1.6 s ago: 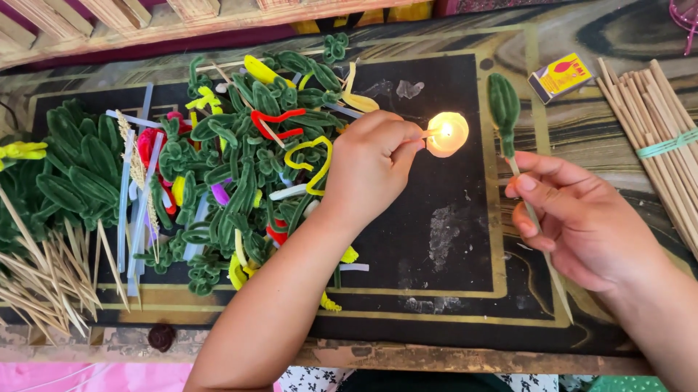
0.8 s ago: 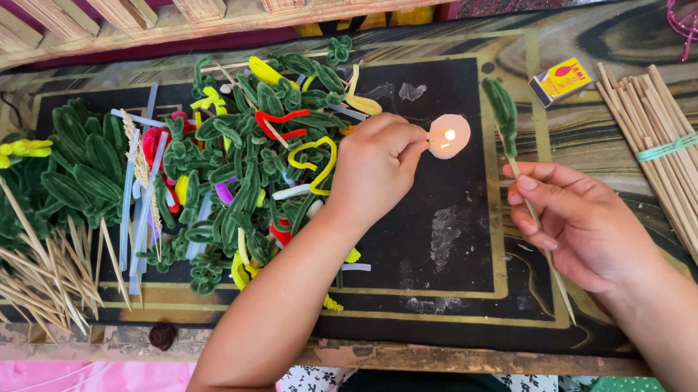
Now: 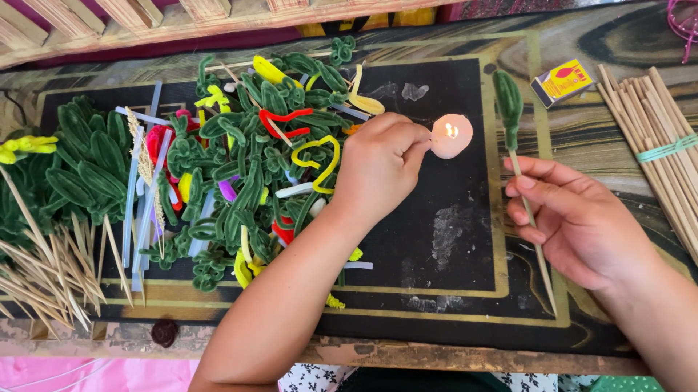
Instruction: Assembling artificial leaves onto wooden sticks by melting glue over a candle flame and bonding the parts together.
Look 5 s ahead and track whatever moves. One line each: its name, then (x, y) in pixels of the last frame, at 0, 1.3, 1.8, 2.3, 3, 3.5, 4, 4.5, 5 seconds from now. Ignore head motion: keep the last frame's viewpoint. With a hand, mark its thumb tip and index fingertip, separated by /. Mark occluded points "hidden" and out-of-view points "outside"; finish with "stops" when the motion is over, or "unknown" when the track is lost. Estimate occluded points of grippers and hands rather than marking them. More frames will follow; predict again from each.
short translucent glue stick: (431, 136) (477, 159) (488, 167) (483, 173) (451, 176) (278, 65) (330, 86) (333, 100) (391, 116)
wooden stick tipped with a green leaf: (520, 183) (509, 179) (508, 175) (506, 177) (534, 169) (542, 161) (522, 171) (513, 182) (507, 183)
left hand: (423, 143)/(425, 139) (464, 167)/(467, 164) (464, 183)/(474, 169) (465, 182)/(462, 184) (426, 180)/(430, 183) (289, 116)/(281, 102) (325, 127)/(323, 114) (332, 126)/(333, 121) (377, 164)/(383, 141)
right hand: (526, 186)/(511, 166) (516, 194)/(505, 182) (518, 195)/(508, 183) (521, 197)/(506, 184) (546, 197)/(537, 179) (555, 184)/(553, 183) (536, 193)/(534, 188) (529, 201)/(522, 191) (520, 204)/(513, 191)

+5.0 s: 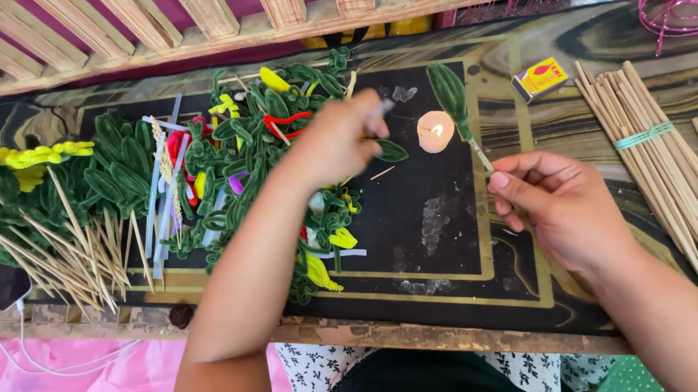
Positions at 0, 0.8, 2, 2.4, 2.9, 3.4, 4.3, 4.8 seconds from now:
short translucent glue stick: (381, 109) (411, 152) (508, 119) (506, 105) (463, 105) (397, 93) (424, 112) (375, 69)
wooden stick tipped with a green leaf: (487, 166) (497, 164) (488, 179) (470, 193) (461, 200) (522, 144) (517, 134) (525, 135)
green pipe-cleaner leaf: (387, 150) hidden (474, 159) (466, 173) (455, 182) (535, 100) (517, 101) (524, 105)
left hand: (370, 153)/(374, 131) (393, 183)/(394, 159) (468, 146)/(482, 118) (468, 152)/(479, 135) (442, 163)/(433, 129) (380, 111)/(398, 83) (411, 124)/(427, 101) (336, 76)/outside
right hand: (500, 184)/(493, 173) (507, 178)/(501, 168) (494, 190)/(493, 190) (484, 196)/(502, 206) (481, 202)/(499, 206) (535, 163)/(542, 156) (527, 157)/(531, 138) (537, 154)/(542, 145)

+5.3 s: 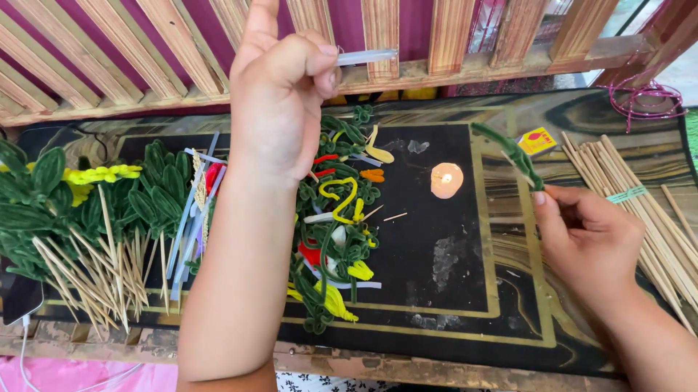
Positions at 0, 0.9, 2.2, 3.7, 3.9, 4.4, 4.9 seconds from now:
short translucent glue stick: (362, 57) (434, 165) (433, 169) (475, 205) (451, 200) (242, 130) (271, 119)
wooden stick tipped with a green leaf: (534, 187) (522, 187) (510, 200) (502, 217) (523, 212) (535, 201) (535, 203)
green pipe-cleaner leaf: (523, 166) (535, 153) (514, 165) (491, 184) (515, 177) (532, 156) (532, 160)
left hand: (319, 58)/outside (430, 175)/(436, 161) (432, 171)/(436, 164) (471, 199)/(459, 202) (457, 192)/(446, 203) (255, 141)/(235, 127) (267, 140)/(264, 120)
right hand: (545, 198)/(548, 195) (534, 207)/(530, 193) (524, 213)/(515, 201) (517, 230)/(511, 216) (539, 228)/(534, 211) (548, 210)/(546, 202) (549, 212)/(545, 201)

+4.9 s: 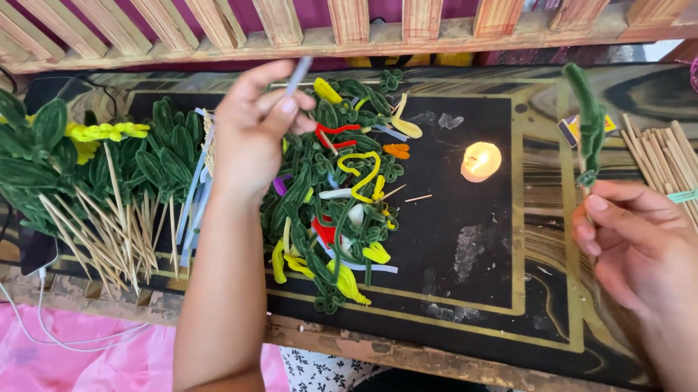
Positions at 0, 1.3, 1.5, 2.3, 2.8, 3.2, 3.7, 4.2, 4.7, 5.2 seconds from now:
short translucent glue stick: (297, 78) (377, 119) (483, 147) (529, 146) (528, 162) (490, 170) (476, 91) (475, 146) stops
wooden stick tipped with a green leaf: (587, 193) (563, 196) (562, 201) (562, 200) (564, 198) (568, 199) (579, 192) (601, 185) (590, 181) (584, 181)
green pipe-cleaner leaf: (591, 144) (569, 149) (564, 154) (567, 158) (577, 156) (580, 159) (598, 145) (630, 131) (616, 131) (608, 134)
green pipe-cleaner leaf: hidden (437, 160) (513, 188) (550, 179) (556, 182) (533, 199) (536, 173) (562, 144) (555, 140) (550, 141)
left hand: (291, 102)/(289, 79) (412, 168)/(379, 141) (483, 184)/(471, 170) (525, 173)/(527, 166) (539, 173)/(536, 167) (505, 191)/(479, 194) (462, 109)/(470, 104) (462, 150)/(475, 141) stops
right hand: (602, 205)/(600, 192) (572, 212)/(572, 196) (569, 217)/(569, 193) (554, 214)/(577, 205) (571, 204)/(587, 203) (575, 211)/(590, 210) (589, 212)/(592, 196) (612, 202)/(613, 179) (601, 196)/(596, 178) (595, 197)/(590, 180)

